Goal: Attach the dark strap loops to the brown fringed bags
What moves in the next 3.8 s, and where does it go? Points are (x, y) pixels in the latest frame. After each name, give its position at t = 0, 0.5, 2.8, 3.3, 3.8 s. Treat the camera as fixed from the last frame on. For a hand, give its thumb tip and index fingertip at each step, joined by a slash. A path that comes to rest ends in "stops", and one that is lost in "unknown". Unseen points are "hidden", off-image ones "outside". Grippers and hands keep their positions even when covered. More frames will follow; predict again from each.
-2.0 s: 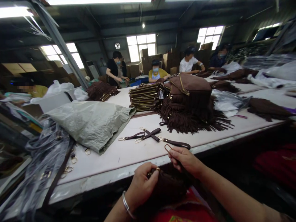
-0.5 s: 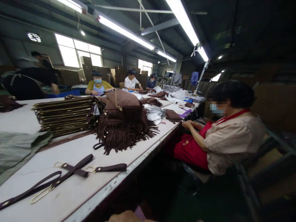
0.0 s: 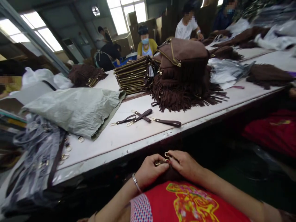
dark strap loop with gold clasp: (167, 123) (167, 123) hidden (173, 122) (160, 121)
brown fringed bag: (166, 175) (167, 175) (186, 51) (183, 57) (183, 57)
left hand: (169, 165)/(168, 165) (165, 164)/(165, 169) (195, 5)/(190, 9) (171, 125)/(174, 117) (155, 123)/(157, 127)
right hand: (170, 158)/(168, 161) (170, 163)/(170, 167) unknown

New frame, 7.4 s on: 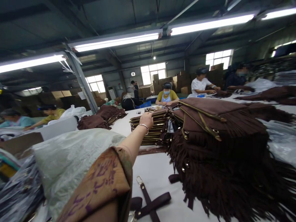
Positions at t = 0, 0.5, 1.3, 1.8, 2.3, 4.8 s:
brown fringed bag: (153, 114) (153, 110) hidden hidden hidden (219, 116)
left hand: (153, 118)/(153, 114) (145, 110)/(146, 107) unknown

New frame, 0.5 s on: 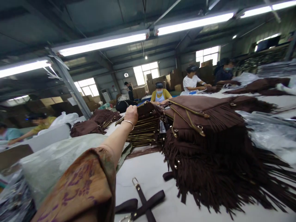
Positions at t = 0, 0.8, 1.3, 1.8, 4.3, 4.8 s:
brown fringed bag: (145, 111) hidden hidden hidden (204, 113) (204, 113)

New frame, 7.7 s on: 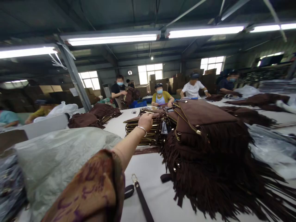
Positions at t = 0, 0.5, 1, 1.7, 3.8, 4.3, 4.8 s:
brown fringed bag: (149, 117) (148, 109) outside hidden (207, 118) stops
left hand: (155, 121)/(154, 119) (135, 110)/(136, 109) outside unknown

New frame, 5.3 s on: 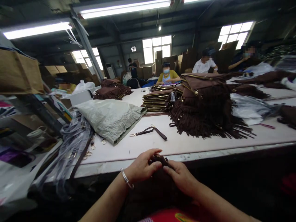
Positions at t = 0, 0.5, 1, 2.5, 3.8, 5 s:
dark strap loop with gold clasp: (160, 133) (159, 133) (181, 142) (182, 177) (179, 179) (187, 179)
brown fringed bag: (155, 182) (163, 175) (166, 171) (180, 192) (173, 190) (177, 188)
left hand: (159, 163)/(161, 153) (157, 172)/(160, 172) (157, 163)/(159, 164) (180, 171)/(181, 180) (176, 172)/(175, 182) (178, 176)/(179, 178)
right hand: (164, 167)/(162, 171) (161, 136)/(161, 135) (182, 143)/(180, 137) (184, 174)/(177, 168) (180, 179)/(175, 173) (185, 176)/(182, 173)

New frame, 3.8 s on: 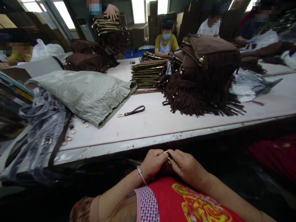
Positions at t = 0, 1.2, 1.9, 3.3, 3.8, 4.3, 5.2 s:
dark strap loop with gold clasp: (169, 158) (180, 156) (178, 159) hidden hidden hidden hidden
dark strap loop with gold clasp: (133, 112) (133, 112) (133, 112) hidden (133, 111) (143, 122) (168, 149)
brown fringed bag: (164, 170) (168, 168) (166, 169) (220, 42) (213, 49) stops
left hand: (168, 155)/(167, 163) (170, 158)/(171, 159) (169, 156)/(168, 159) (217, 25)/(214, 22) (137, 118)/(138, 110) (135, 126)/(135, 126) (161, 146)/(164, 152)
right hand: (172, 160)/(166, 155) (177, 157)/(173, 154) (174, 159)/(171, 162) unknown

